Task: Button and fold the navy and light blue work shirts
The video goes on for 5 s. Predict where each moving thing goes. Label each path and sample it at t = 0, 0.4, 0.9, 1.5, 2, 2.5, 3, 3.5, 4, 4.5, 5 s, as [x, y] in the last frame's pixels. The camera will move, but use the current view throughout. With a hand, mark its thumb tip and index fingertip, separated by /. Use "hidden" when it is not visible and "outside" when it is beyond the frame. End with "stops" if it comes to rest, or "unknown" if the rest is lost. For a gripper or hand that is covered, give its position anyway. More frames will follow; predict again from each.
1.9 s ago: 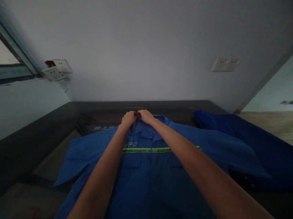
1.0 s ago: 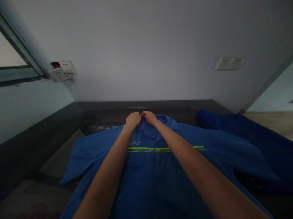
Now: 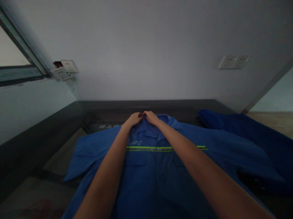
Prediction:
left hand: [142, 117]/[143, 116] [144, 119]/[143, 117] [155, 118]/[158, 116] [166, 113]/[169, 115] [166, 116]/[166, 113] [154, 122]/[156, 119] [157, 133]/[159, 126] [163, 140]/[165, 131] [152, 126]/[154, 120] [147, 128]/[147, 122] [148, 126]/[147, 120]
right hand: [145, 117]/[143, 116] [147, 117]/[144, 114] [172, 114]/[172, 113] [172, 120]/[171, 115] [173, 123]/[171, 119] [165, 125]/[163, 120] [163, 125]/[164, 117] [159, 123]/[162, 117] [171, 116]/[171, 111] [162, 126]/[164, 120] [162, 125]/[164, 119]

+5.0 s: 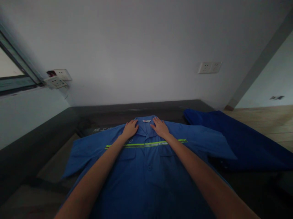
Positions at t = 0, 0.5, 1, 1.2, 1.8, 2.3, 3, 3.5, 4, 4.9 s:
light blue work shirt with reflective stripe: [147, 164] [148, 165] [149, 165] [149, 166] [150, 167] [146, 170] [145, 168] [145, 168] [147, 167] [147, 170]
left hand: [138, 126]/[138, 121] [140, 128]/[138, 121] [143, 129]/[138, 122] [144, 130]/[139, 123] [145, 130]/[143, 123] [104, 128]/[104, 123] [81, 143]/[76, 145] [89, 122]/[90, 122] [115, 123]/[115, 123] [95, 167]/[94, 158]
right hand: [150, 125]/[153, 119] [143, 131]/[147, 124] [145, 129]/[149, 122] [144, 133]/[150, 126] [144, 134]/[150, 127] [134, 136]/[138, 126] [94, 158]/[106, 134] [94, 158]/[108, 133] [109, 145]/[106, 138] [120, 131]/[119, 132]

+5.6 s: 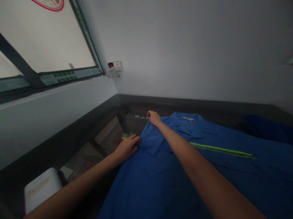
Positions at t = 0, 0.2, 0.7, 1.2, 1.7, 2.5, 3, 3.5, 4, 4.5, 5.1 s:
light blue work shirt with reflective stripe: [181, 164] [181, 164] [182, 166] [183, 165] [183, 165] [182, 163] [181, 161] [182, 165] [187, 172] [187, 170] [195, 181]
left hand: [135, 146]/[138, 146] [135, 145]/[138, 145] [138, 143]/[139, 143] [148, 143]/[148, 133] [148, 146]/[153, 137] [149, 148]/[157, 141] [150, 150]/[158, 142] [150, 144]/[156, 137] [151, 127]/[151, 121] [151, 127]/[151, 120] [147, 128]/[150, 123]
right hand: [149, 118]/[147, 117] [149, 117]/[147, 117] [153, 113]/[151, 113] [149, 125]/[146, 123] [148, 121]/[147, 118] [147, 119]/[146, 118] [146, 118]/[146, 116] [158, 113]/[157, 114] [144, 158]/[146, 143] [144, 161]/[143, 146] [165, 166]/[159, 156]

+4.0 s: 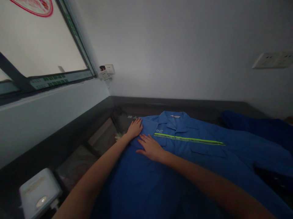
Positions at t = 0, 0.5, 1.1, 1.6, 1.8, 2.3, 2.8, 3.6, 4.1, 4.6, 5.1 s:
light blue work shirt with reflective stripe: [172, 161] [172, 160] [177, 167] [179, 163] [181, 164] [192, 167] [189, 165] [194, 165] [206, 167] [196, 166] [189, 164]
left hand: [142, 126]/[142, 120] [142, 126]/[143, 120] [138, 126]/[141, 122] [147, 134]/[146, 126] [148, 135]/[149, 127] [171, 128]/[171, 117] [248, 134]/[252, 132] [272, 138]/[263, 136] [257, 116]/[247, 117] [208, 130]/[213, 127] [218, 129]/[212, 127]
right hand: [135, 152]/[137, 140] [135, 155]/[134, 143] [151, 155]/[147, 149] [175, 177]/[167, 160] [175, 176]/[167, 160] [236, 166]/[225, 161] outside [288, 168]/outside [292, 161]/outside [253, 168]/[245, 155] [249, 172]/[237, 158]

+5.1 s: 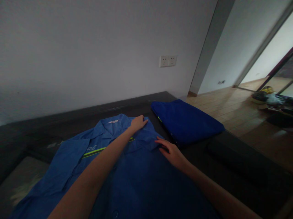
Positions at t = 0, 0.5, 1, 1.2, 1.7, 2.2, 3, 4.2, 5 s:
left hand: [147, 120]/[144, 120] [148, 119]/[147, 117] [150, 117]/[147, 117] [150, 117]/[150, 116] [148, 117]/[149, 115] [140, 135]/[145, 130] [142, 137]/[146, 129] [135, 131]/[137, 128] [133, 129]/[135, 126]
right hand: [161, 148]/[154, 142] [160, 151]/[153, 148] [164, 143]/[156, 139] [164, 142]/[157, 140] [161, 146]/[154, 142] [155, 150]/[151, 147] [153, 155]/[153, 151] [157, 147]/[156, 150] [158, 152]/[155, 152]

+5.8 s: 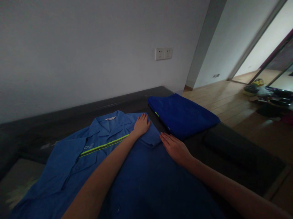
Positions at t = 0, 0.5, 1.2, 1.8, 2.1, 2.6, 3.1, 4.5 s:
light blue work shirt with reflective stripe: [117, 168] [117, 166] [117, 165] [117, 166] [117, 168] [116, 169] [116, 170] [117, 193]
left hand: [150, 121]/[148, 115] [150, 121]/[147, 115] [153, 122]/[150, 116] [154, 123]/[154, 115] [150, 128]/[150, 121] [156, 143]/[152, 130] [157, 143]/[152, 130] [157, 145]/[160, 136]
right hand: [166, 143]/[159, 137] [169, 144]/[160, 138] [165, 144]/[159, 138] [166, 143]/[159, 138] [164, 133]/[156, 126] [148, 124]/[146, 120] [148, 124]/[147, 118] [171, 140]/[167, 137]

